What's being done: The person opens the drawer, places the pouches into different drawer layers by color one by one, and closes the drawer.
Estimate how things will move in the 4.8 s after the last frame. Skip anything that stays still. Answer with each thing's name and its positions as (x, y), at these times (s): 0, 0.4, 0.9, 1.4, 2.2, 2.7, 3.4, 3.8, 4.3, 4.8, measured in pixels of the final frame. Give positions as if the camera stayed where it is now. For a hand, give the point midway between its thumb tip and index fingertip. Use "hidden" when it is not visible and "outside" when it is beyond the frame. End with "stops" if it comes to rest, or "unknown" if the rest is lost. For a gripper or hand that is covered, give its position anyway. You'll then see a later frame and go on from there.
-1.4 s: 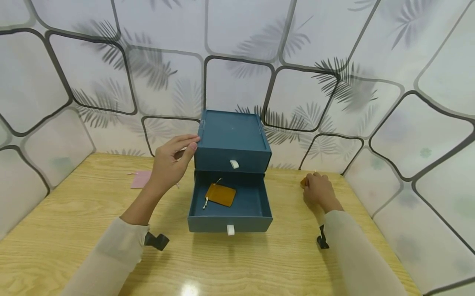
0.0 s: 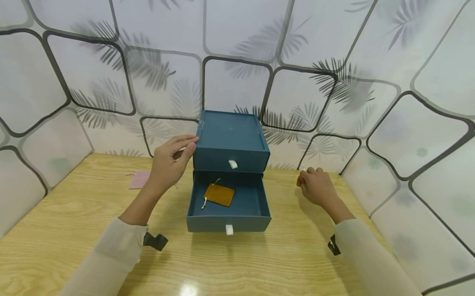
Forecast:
brown drawstring pouch: (299, 181) (297, 181) (293, 182) (290, 183) (282, 185) (269, 188) (247, 190) (239, 191) (234, 190) (233, 193)
right hand: (303, 183) (299, 182) (296, 183) (292, 186) (286, 192) (274, 194) (254, 196) (249, 197) (243, 195) (240, 196)

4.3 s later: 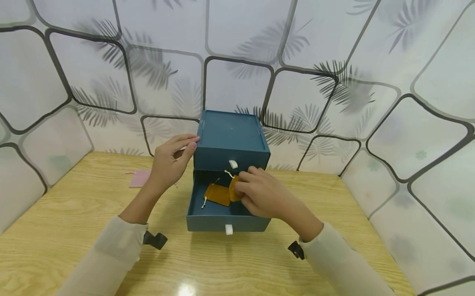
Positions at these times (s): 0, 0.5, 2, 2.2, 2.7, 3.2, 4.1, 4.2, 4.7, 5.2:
right hand: (244, 195) (240, 196) (237, 199) (238, 198) (240, 195) (246, 194) (262, 200) (266, 202) (276, 219) (270, 238)

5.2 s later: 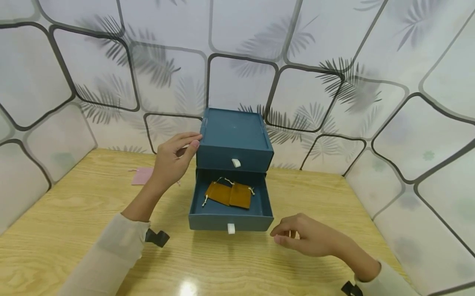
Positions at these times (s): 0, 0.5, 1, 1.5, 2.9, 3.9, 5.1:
right hand: (273, 238) (259, 251) (241, 249) (227, 243) (224, 233) (227, 229) (226, 226)

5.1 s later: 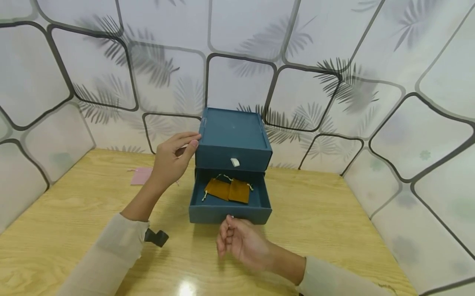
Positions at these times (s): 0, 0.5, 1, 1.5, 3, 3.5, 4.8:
blue drawer with white tab: (230, 200) (230, 198) (231, 197) (231, 195) (230, 191) (230, 189) (230, 186)
right hand: (226, 225) (225, 222) (226, 219) (226, 217) (225, 209) (224, 206) (224, 199)

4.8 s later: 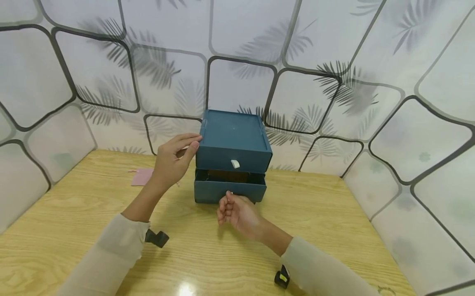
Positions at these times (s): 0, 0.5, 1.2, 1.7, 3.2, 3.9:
right hand: (224, 200) (224, 198) (224, 193) (224, 191) (224, 187) (223, 186)

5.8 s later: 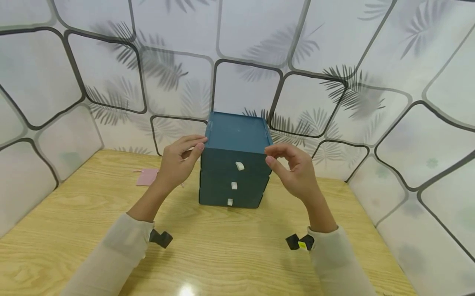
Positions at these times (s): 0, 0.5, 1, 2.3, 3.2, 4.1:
left hand: (205, 144) (205, 144) (205, 144) (222, 172) (229, 209) (232, 208)
right hand: (267, 156) (279, 154) (274, 156) stops

